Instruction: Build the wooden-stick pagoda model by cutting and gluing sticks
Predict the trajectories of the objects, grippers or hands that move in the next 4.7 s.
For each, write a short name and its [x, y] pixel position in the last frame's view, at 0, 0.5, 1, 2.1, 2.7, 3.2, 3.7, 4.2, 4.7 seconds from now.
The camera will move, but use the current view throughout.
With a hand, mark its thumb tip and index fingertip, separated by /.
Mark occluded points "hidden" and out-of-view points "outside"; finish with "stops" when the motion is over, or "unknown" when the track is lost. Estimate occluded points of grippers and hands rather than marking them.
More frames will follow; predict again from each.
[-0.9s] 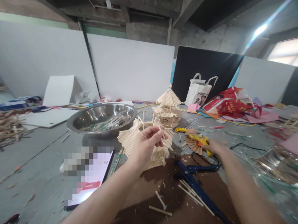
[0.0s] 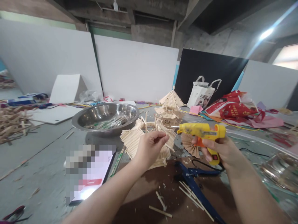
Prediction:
yellow hot glue gun: [204, 131] [201, 137] [200, 138] [201, 142] [199, 143] [198, 142] [199, 141] [209, 131] [195, 144]
short wooden stick: [168, 134] [166, 134] [166, 135] [159, 126] [159, 127] stops
left hand: [168, 138]/[168, 141] [166, 137]/[167, 139] [166, 137]/[167, 139] [159, 126]/[153, 133] [160, 126]/[156, 131] [159, 126]/[155, 131] [161, 126]/[158, 132] [162, 128]/[158, 134] [163, 130]/[162, 133]
right hand: [202, 141]/[199, 140] [198, 143]/[196, 144] [198, 145]/[191, 135] [199, 154]/[199, 138] [194, 154]/[197, 139] [195, 154]/[198, 139] [195, 153]/[199, 139] [210, 125]/[206, 128] unknown

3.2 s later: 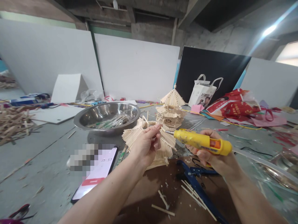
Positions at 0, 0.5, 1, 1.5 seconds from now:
yellow hot glue gun: [203, 141] [204, 140] [212, 130] [198, 143]
left hand: [162, 125]/[157, 130] [163, 126]/[160, 131] [164, 127]/[160, 133] [165, 129]/[164, 132]
right hand: [198, 153]/[201, 138] [198, 152]/[202, 138] [212, 124]/[208, 127] unknown

